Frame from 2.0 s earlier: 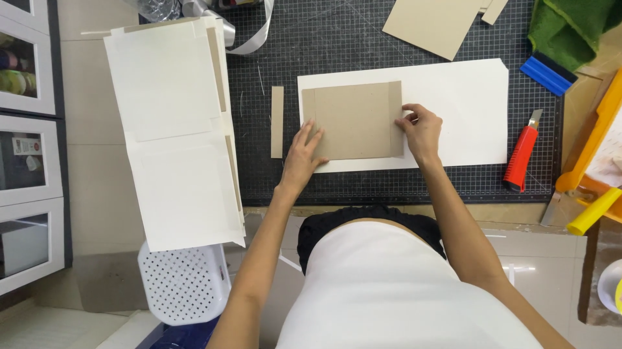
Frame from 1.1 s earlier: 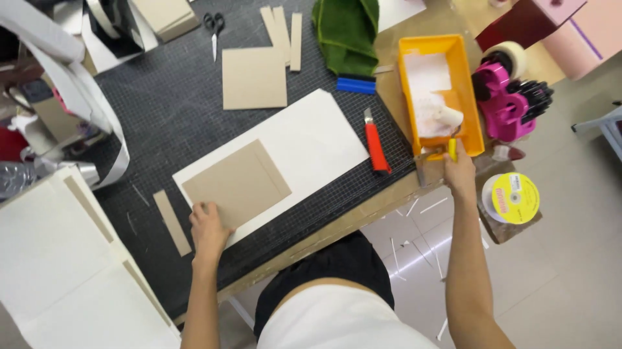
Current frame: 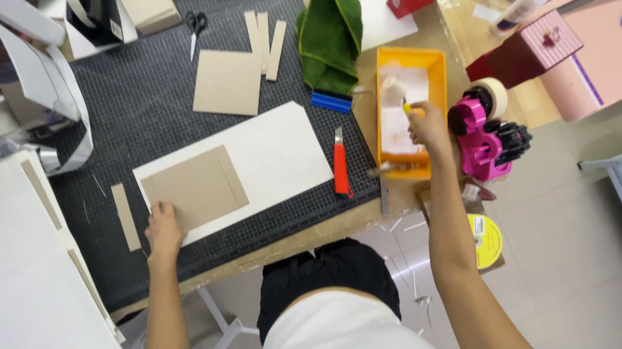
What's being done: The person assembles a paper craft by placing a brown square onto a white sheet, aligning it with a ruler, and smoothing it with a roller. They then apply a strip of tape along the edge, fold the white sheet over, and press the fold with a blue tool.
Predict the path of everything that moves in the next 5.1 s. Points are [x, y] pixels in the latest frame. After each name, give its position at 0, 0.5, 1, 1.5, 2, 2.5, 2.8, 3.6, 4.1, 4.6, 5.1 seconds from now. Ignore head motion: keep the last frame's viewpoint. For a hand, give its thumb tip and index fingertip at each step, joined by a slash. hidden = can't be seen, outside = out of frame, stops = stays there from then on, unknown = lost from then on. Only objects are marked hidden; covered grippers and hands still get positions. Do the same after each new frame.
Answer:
yellow-handled glue roller: [404, 105] [412, 143] [409, 107] [369, 148] [198, 193] [195, 203] [198, 204] [196, 205] [194, 206] [184, 200] [157, 203]
left hand: [184, 232]/[173, 210] [183, 233]/[174, 211] [175, 228]/[179, 226] [181, 240]/[179, 232] [184, 241]/[173, 234] [181, 243]/[169, 234] [182, 243]/[170, 234] [191, 237]/[173, 233] [233, 211]/[174, 220] [233, 211]/[171, 224] [228, 213]/[172, 227]
right hand: [412, 113]/[412, 105] [414, 145]/[413, 135] [421, 124]/[420, 124] [367, 149]/[371, 139] [223, 204]/[226, 196] [222, 208]/[225, 202] [224, 208]/[227, 202] [221, 209]/[225, 202] [221, 209]/[225, 201] [235, 192]/[219, 180] [205, 184]/[198, 185]

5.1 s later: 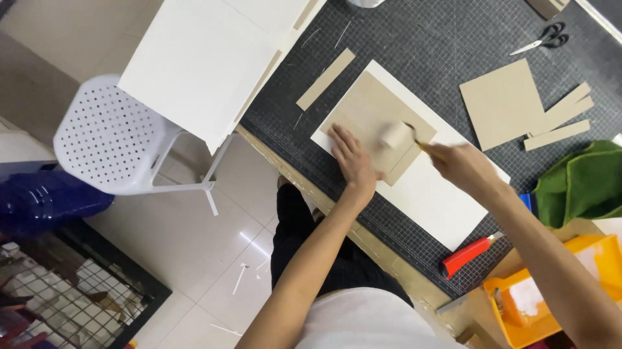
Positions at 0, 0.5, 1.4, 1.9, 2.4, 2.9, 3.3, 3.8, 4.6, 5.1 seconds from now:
yellow-handled glue roller: [418, 142] [410, 126] [391, 90] [441, 147] [410, 163] [400, 176] [394, 172] [390, 167] [344, 138] [359, 87]
left hand: [385, 180]/[347, 135] [383, 179]/[345, 134] [381, 177]/[345, 133] [374, 169]/[348, 137] [353, 152]/[343, 138] [325, 151]/[332, 143] [319, 156]/[330, 142] [315, 156]/[329, 142] [317, 155]/[327, 140] [321, 155]/[326, 142]
right hand: [422, 156]/[413, 146] [424, 140]/[414, 133] [407, 106]/[396, 99] [439, 164]/[441, 153] [403, 177]/[407, 171] [388, 190]/[390, 187] [377, 194]/[382, 186] [380, 181]/[384, 174] [336, 149]/[341, 139] [345, 110]/[347, 103]

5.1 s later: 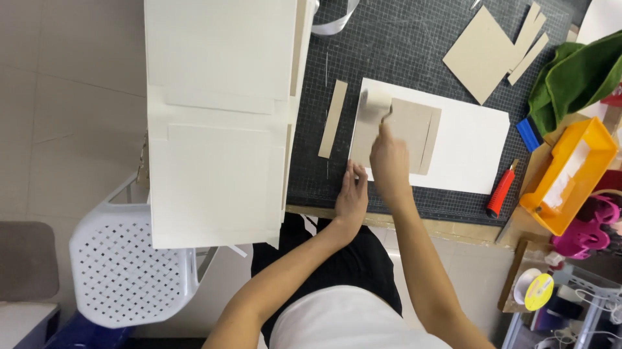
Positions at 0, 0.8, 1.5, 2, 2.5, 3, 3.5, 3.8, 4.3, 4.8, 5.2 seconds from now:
yellow-handled glue roller: [383, 118] [378, 129] [374, 161] [409, 168] [403, 162] [443, 168] [412, 164] [440, 172] [401, 167] stops
left hand: [361, 183]/[360, 170] [358, 187]/[360, 171] [379, 120]/[381, 121] [377, 125]/[380, 125] [383, 121]/[380, 130] [375, 125]/[379, 130] [378, 126]/[380, 131] [376, 127]/[376, 126] [382, 124]/[383, 133] stops
right hand: [381, 145]/[378, 137] [378, 153]/[376, 139] [366, 190]/[371, 169] [421, 189]/[418, 172] [423, 174]/[408, 162] [453, 180]/[438, 168] [430, 178]/[417, 166] [451, 183]/[436, 170] [424, 179]/[409, 167] [413, 177]/[400, 165] [417, 175]/[403, 165]

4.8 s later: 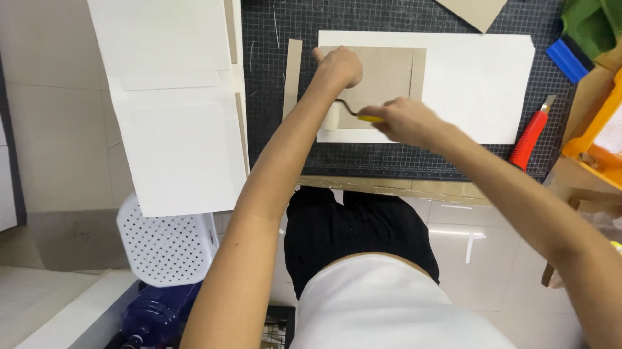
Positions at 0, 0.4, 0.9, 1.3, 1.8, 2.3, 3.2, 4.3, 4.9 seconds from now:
yellow-handled glue roller: [356, 115] [359, 115] [343, 139] [333, 116] [333, 86] [332, 60] [361, 80] [397, 125] [420, 110]
left hand: [341, 75]/[347, 85] [343, 73]/[349, 88] [352, 72]/[350, 79] [368, 64]/[354, 69] [307, 123]/[315, 108] [309, 142]/[315, 125] [320, 110]/[333, 82] [328, 113]/[334, 95] [330, 118]/[335, 95]
right hand: [377, 128]/[364, 117] [380, 125]/[367, 116] [348, 157]/[347, 140] [329, 151]/[333, 125] [332, 104]/[333, 89] [328, 89]/[329, 74] [351, 109]/[356, 94] [393, 139]/[396, 121] [420, 125]/[416, 117]

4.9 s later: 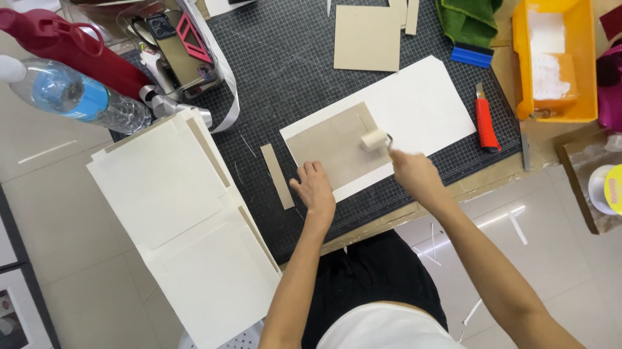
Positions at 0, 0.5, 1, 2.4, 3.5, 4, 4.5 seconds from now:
yellow-handled glue roller: [388, 148] [371, 115] [385, 155] [387, 157] [356, 113] [459, 57] [572, 121]
right hand: [394, 160]/[388, 154] [379, 130]/[374, 124] [395, 163]/[389, 155] [406, 154]/[389, 155] [370, 105]/[356, 104] [472, 71]/[462, 63] [522, 122]/[539, 106]

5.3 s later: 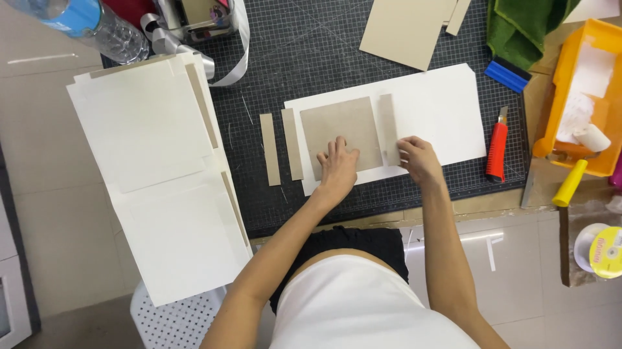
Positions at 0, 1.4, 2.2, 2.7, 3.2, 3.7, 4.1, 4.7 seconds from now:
left hand: [348, 166]/[356, 161] [366, 127]/[376, 113] [368, 121]/[377, 110] [369, 119]/[377, 109] [368, 119]/[378, 107] [368, 119]/[378, 108] [345, 108]/[357, 94] [312, 105]/[321, 98]
right hand: [396, 143]/[393, 143] [382, 145]/[390, 137] [383, 145]/[386, 137] [386, 155]/[393, 135] [386, 155]/[390, 134] [388, 155]/[390, 132] [393, 159]/[392, 147] [338, 185]/[343, 175]

